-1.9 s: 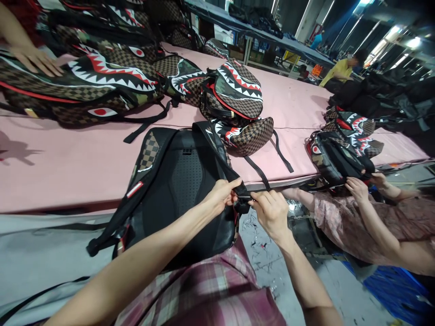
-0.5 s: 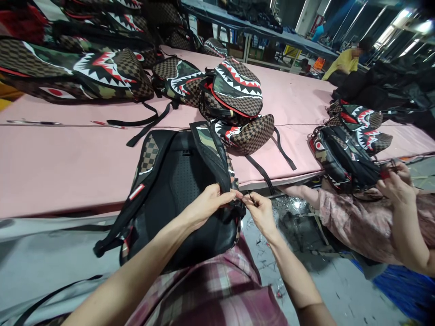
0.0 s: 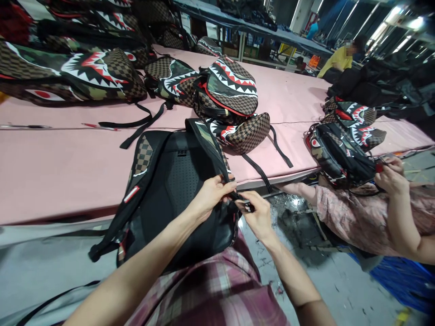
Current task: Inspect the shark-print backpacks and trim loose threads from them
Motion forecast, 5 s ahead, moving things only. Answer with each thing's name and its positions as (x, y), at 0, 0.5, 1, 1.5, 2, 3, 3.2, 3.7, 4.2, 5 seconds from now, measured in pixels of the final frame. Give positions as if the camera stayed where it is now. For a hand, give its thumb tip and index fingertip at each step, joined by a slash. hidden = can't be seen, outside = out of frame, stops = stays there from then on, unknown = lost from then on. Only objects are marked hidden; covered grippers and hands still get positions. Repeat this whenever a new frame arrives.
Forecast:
checkered shark-print backpack with black padded back: (177, 195) (180, 196) (178, 194) (179, 203) (170, 212) (180, 202) (183, 204) (183, 207) (183, 210) (182, 196)
small black thread snips: (247, 206) (254, 181) (261, 247) (275, 215) (264, 224) (253, 251) (247, 253) (243, 249) (266, 244) (226, 221)
left hand: (239, 184)/(235, 178) (243, 179)/(240, 185) (240, 179)/(239, 182) (239, 212)/(240, 214) (247, 231)/(242, 241) (240, 234)/(235, 236) (240, 232)/(234, 235) (242, 236)/(236, 237) (235, 255)/(245, 248) (82, 252)/(97, 243)
right hand: (239, 203)/(237, 196) (244, 181)/(244, 187) (253, 251)/(258, 253) (261, 215)/(265, 225) (254, 223)/(259, 232) (251, 253)/(252, 246) (245, 254)/(245, 248) (243, 251)/(241, 245) (265, 248)/(264, 242) (219, 225)/(225, 215)

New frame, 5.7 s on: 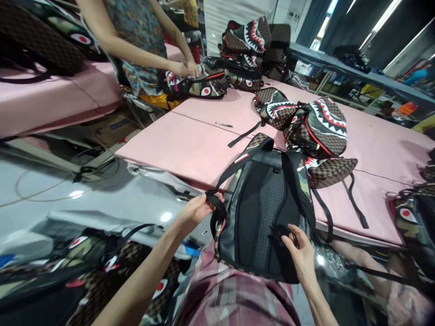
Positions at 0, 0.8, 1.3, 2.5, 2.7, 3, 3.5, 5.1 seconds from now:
checkered shark-print backpack with black padded back: (266, 208) (266, 190) (269, 188) (263, 209) (262, 211) (266, 217) (270, 212) (269, 215)
small black thread snips: (293, 237) (276, 131) (276, 135) (234, 206) (233, 207) (244, 207) (255, 197) (297, 230)
left hand: (209, 195)/(218, 194) (248, 144)/(246, 134) (238, 147)/(240, 158) (226, 171)/(234, 175) (230, 171)/(238, 175) (229, 224)/(232, 210) unknown
right hand: (284, 235)/(288, 227) (270, 131)/(267, 135) (269, 138)/(271, 142) (226, 210)/(225, 203) (221, 212)/(223, 200) (232, 209)/(228, 206) (246, 199)/(244, 198) (289, 229)/(290, 219)

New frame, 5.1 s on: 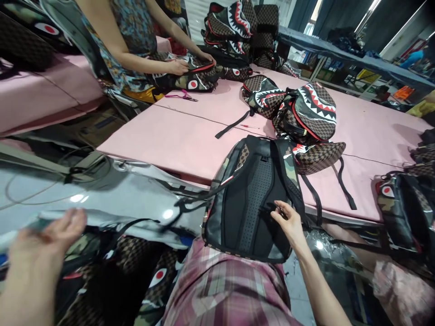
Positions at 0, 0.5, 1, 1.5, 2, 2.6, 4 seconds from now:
checkered shark-print backpack with black padded back: (253, 199) (253, 199) (251, 200) (254, 203) (256, 202) (256, 200) (254, 210)
small black thread snips: (279, 211) (264, 168) (274, 162) (277, 184) (277, 185) (280, 158) (279, 169)
right hand: (271, 211)/(274, 202) (266, 165)/(261, 166) (272, 163)/(276, 166) (273, 180)/(278, 186) (274, 183)/(277, 185) (280, 165)/(280, 157) (281, 171)/(279, 166)

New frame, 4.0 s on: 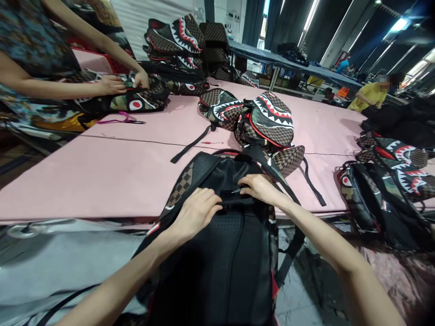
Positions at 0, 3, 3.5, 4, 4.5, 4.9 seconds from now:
checkered shark-print backpack with black padded back: (214, 249) (210, 242) (203, 198) (202, 204) (213, 205) (207, 208)
small black thread snips: (239, 189) (259, 272) (277, 229) (251, 249) (195, 300) (204, 290)
left hand: (220, 202)/(219, 203) outside/(228, 314) (198, 155)/(197, 150) (132, 261)/(137, 253) (185, 254)/(192, 260) (189, 259)/(187, 269)
right hand: (241, 192)/(238, 185) (254, 281)/(250, 265) (270, 244)/(269, 220) (240, 249)/(242, 258) (197, 296)/(200, 267) (204, 289)/(196, 280)

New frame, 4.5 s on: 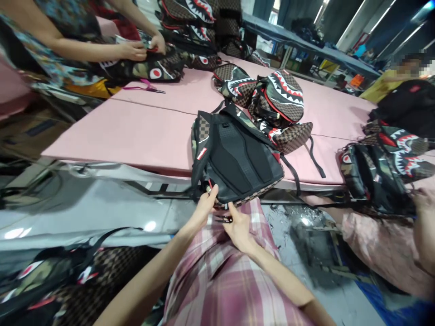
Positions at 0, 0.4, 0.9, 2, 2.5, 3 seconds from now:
checkered shark-print backpack with black padded back: (237, 158) (232, 161) (234, 167) (228, 169) stops
small black thread snips: (226, 218) (231, 213) (285, 196) (277, 183) (277, 162) (250, 185)
left hand: (219, 186)/(222, 195) (220, 193)/(218, 200) (208, 197)/(204, 205) (209, 177)/(206, 175) unknown
right hand: (227, 216)/(227, 200) (232, 212)/(226, 207) (280, 194)/(277, 195) (274, 180)/(272, 179) (274, 159)/(273, 159) (251, 186)/(242, 185)

